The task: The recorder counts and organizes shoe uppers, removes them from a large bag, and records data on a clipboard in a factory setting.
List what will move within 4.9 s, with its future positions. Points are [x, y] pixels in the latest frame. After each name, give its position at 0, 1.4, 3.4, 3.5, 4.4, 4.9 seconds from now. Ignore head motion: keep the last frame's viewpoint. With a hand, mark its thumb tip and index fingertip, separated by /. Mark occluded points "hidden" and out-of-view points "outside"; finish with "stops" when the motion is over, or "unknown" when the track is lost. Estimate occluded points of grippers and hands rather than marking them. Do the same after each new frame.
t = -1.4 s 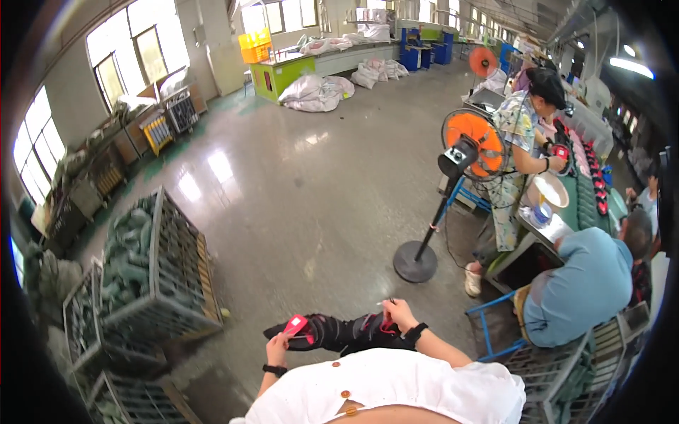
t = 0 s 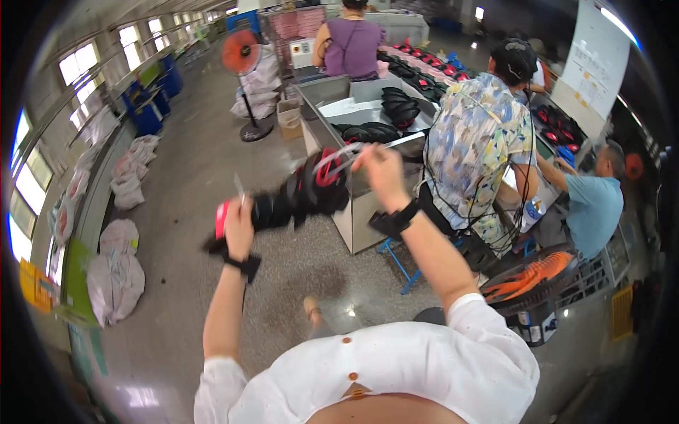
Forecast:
white tie string: [335, 162] outside [652, 242] [652, 241] [627, 202] [601, 175]
small black thread snips: hidden outside hidden hidden [622, 200] [612, 174]
left hand: [246, 206]/[249, 207] outside [655, 226]/[653, 228] [654, 225]/[652, 227] [623, 192]/[622, 189] [603, 174]/[598, 173]
right hand: [361, 152]/[356, 166] outside unknown

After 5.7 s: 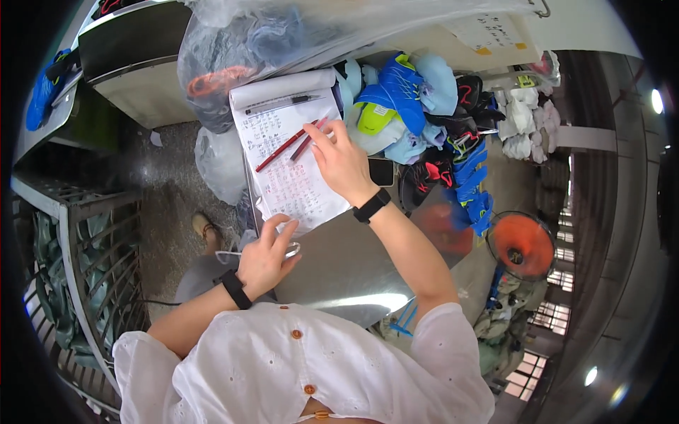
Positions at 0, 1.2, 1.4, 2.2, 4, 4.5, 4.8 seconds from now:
white tie string: [289, 251] [225, 252] [226, 252] [224, 253] [220, 254] [215, 257] [216, 264]
dark red pen: [283, 148] [277, 163] [288, 151] [346, 227] [345, 224] [406, 223] [536, 366]
pink pen with a gold end: [307, 142] [312, 130] [315, 122] [295, 114] stops
left hand: [292, 256]/[293, 226] [280, 260]/[293, 233] [281, 262]/[293, 234] [281, 260]/[293, 234] [280, 260]/[296, 231] [275, 265]/[292, 237] [271, 259]/[289, 234]
right hand: [314, 155]/[310, 133] [289, 159]/[285, 155] [291, 148]/[288, 145] [309, 224]/[313, 218] [312, 216]/[323, 220] [377, 207]/[364, 203] [500, 386]/[487, 389]

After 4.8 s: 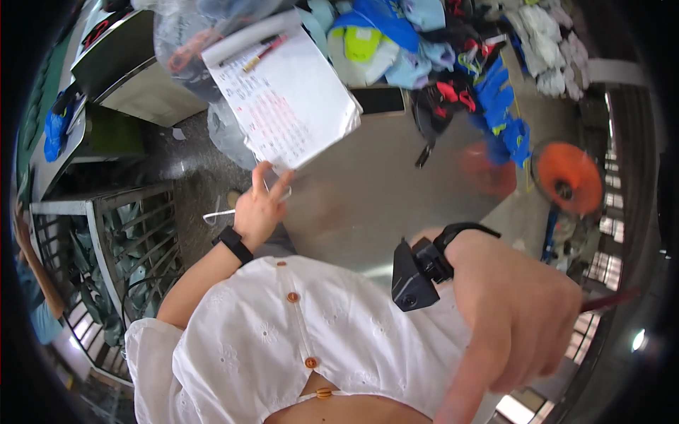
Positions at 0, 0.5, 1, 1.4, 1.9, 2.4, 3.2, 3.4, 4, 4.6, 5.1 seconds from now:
white tie string: [221, 215] [220, 221] [281, 193] [279, 192] [275, 189] [280, 187] [280, 183] [282, 188] [288, 185] [276, 195] [276, 188]
dark red pen: [594, 304] [583, 313] [592, 310] [593, 306] [594, 289] [354, 101] [312, 182] [311, 182] [320, 172] [264, 80] [261, 75]
left hand: [277, 204]/[288, 173] [277, 206]/[281, 178] [286, 195]/[285, 173] [284, 191]/[282, 171] [281, 190]/[284, 176] [283, 187]/[285, 179] [287, 189]/[287, 167] [288, 190]/[290, 166] [290, 192]/[294, 166] [280, 202]/[282, 175] [279, 193]/[280, 170]
right hand: [536, 341]/[517, 347] [508, 380]/[513, 347] [531, 368]/[520, 357] [505, 385]/[513, 352] [526, 365]/[520, 347] [351, 126]/[341, 123] [333, 179]/[316, 155] [332, 180]/[316, 155] [339, 170]/[321, 154] [286, 61]/[281, 58] [278, 67]/[273, 64]

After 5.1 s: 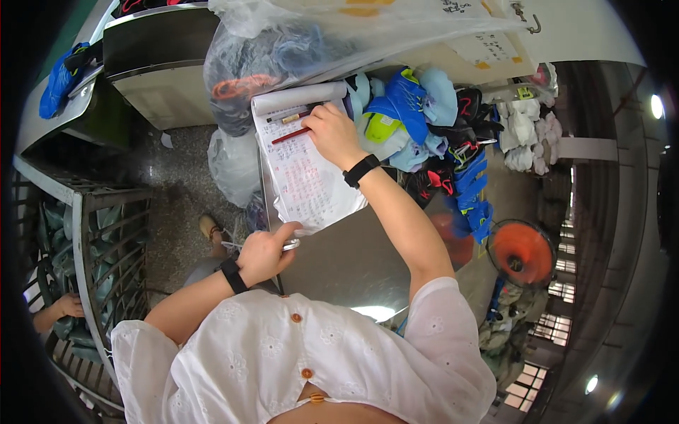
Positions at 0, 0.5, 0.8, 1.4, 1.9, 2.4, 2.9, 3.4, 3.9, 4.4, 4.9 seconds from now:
white tie string: [290, 245] [269, 213] [254, 211] [303, 281] [331, 317] [351, 344] [364, 339] [358, 356] [358, 336] [391, 301] [432, 270]
dark red pen: [296, 134] [302, 117] [302, 117] [302, 117] [302, 117] [302, 117] [302, 117] hidden hidden hidden hidden
left hand: [291, 250]/[297, 230] [273, 214]/[281, 213] [257, 208]/[275, 215] [264, 232]/[269, 251] [290, 310]/[293, 294] [348, 338]/[342, 341] [368, 328]/[364, 335] [359, 355]/[365, 350] [358, 341]/[356, 339] [364, 296]/[378, 271] [356, 311]/[372, 276]
right hand: [311, 129]/[308, 125] [306, 145]/[303, 135] [283, 235]/[294, 190] [334, 288]/[323, 286] [345, 334]/[342, 329] [357, 355]/[352, 353] [372, 344]/[367, 347] [360, 353]/[356, 350] [360, 335]/[359, 334] [387, 310]/[383, 312] [424, 279]/[421, 282]

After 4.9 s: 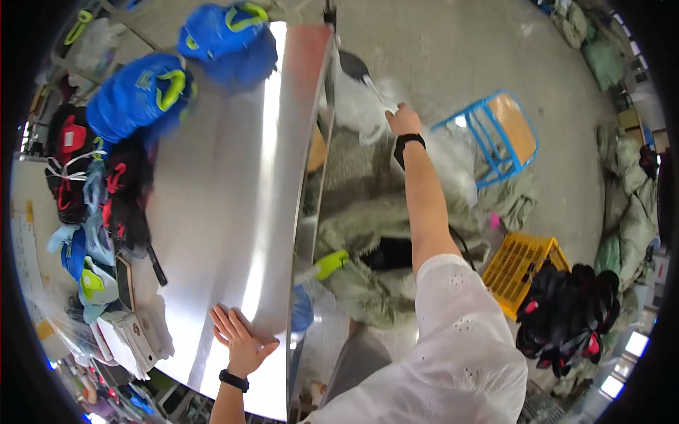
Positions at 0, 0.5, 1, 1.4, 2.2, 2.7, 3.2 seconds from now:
tied bundle of black and red shoe uppers: hidden hidden [363, 258] [428, 269] hidden outside outside
large green woven sack: [382, 260] [382, 260] [382, 260] [394, 282] outside stops
left hand: [276, 346]/[226, 314] [263, 355]/[214, 315] [257, 355]/[209, 313] [263, 330]/[218, 297] [325, 423]/[268, 391] outside/[219, 391] outside
right hand: [387, 116]/[396, 120] [411, 272]/[412, 274] [362, 272]/[375, 262] [439, 286]/[443, 270] unknown

